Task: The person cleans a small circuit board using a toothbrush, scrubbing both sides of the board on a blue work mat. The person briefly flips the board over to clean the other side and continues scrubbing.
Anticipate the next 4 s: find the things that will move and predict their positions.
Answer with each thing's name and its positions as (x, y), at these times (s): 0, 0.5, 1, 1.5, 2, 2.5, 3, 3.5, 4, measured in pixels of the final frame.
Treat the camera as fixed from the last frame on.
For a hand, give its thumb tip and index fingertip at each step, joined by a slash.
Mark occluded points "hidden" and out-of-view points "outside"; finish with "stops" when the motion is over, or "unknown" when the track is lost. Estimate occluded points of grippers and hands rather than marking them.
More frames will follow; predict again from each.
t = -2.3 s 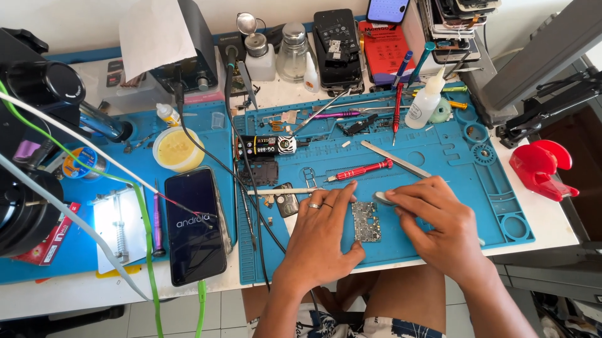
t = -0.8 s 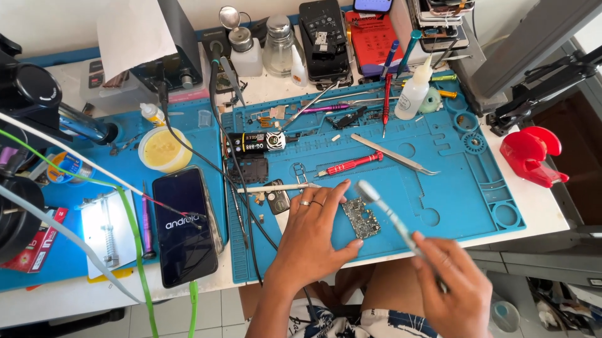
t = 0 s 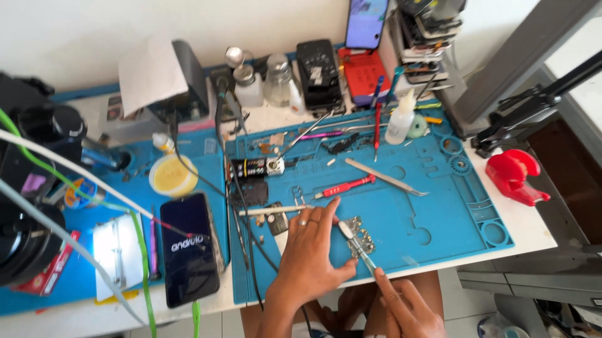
white and green toothbrush: (373, 269) (375, 271) (376, 282) (380, 289) (380, 280) (376, 271) (379, 281) (388, 289) (404, 299)
left hand: (357, 258)/(339, 200) (359, 259)/(342, 201) (358, 260)/(341, 203) (358, 262)/(341, 203) (360, 263)/(341, 202) (363, 266)/(340, 200) stops
right hand: (393, 298)/(379, 271) (397, 297)/(384, 273) (389, 297)/(383, 275) (402, 311)/(388, 292) (403, 304)/(390, 281) (401, 304)/(385, 275) (409, 308)/(390, 283) (412, 321)/(398, 292) (426, 333)/(417, 301)

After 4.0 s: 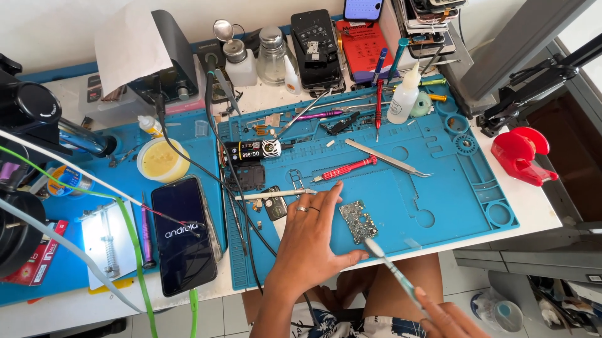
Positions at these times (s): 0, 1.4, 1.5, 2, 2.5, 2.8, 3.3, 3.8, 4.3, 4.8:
white and green toothbrush: (404, 283) (401, 209) stops
left hand: (366, 256)/(340, 184) (370, 238)/(344, 185) (369, 236)/(343, 186) (368, 235)/(342, 185) (366, 237)/(341, 187) (365, 237)/(341, 189) (365, 237)/(341, 192) (364, 240)/(342, 195) (363, 240)/(343, 193) (361, 243)/(343, 193)
right hand: (426, 316)/(418, 285) outside outside outside outside outside outside outside outside (417, 161)/(417, 140)

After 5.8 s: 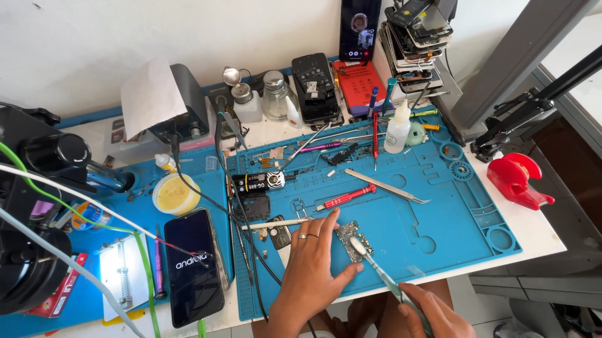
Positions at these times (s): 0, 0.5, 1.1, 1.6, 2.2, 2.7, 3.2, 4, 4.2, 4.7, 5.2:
white and green toothbrush: (389, 283) (394, 287) (391, 278) (401, 293) (386, 268) (384, 273) (384, 285) (379, 275) (383, 269) (376, 266) (384, 278)
right hand: (398, 302)/(396, 286) (411, 316)/(402, 285) (407, 308)/(401, 276) (418, 316)/(408, 287) (397, 292)/(392, 268) (399, 301)/(393, 272) (402, 315)/(393, 283) (396, 306)/(389, 277) (401, 301)/(392, 274) (390, 296)/(385, 268) (399, 307)/(393, 278)

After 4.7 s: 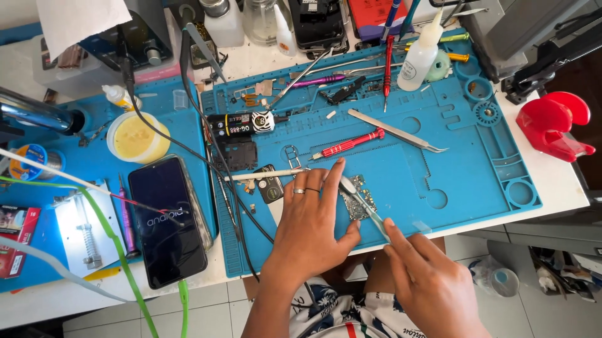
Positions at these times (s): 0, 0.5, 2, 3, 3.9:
white and green toothbrush: (379, 223) (387, 236) (381, 214) (392, 209) (402, 222)
right hand: (392, 253)/(389, 225) (402, 265)/(398, 237) (397, 247)/(392, 219) (405, 234)/(403, 209) (409, 251)/(414, 225)

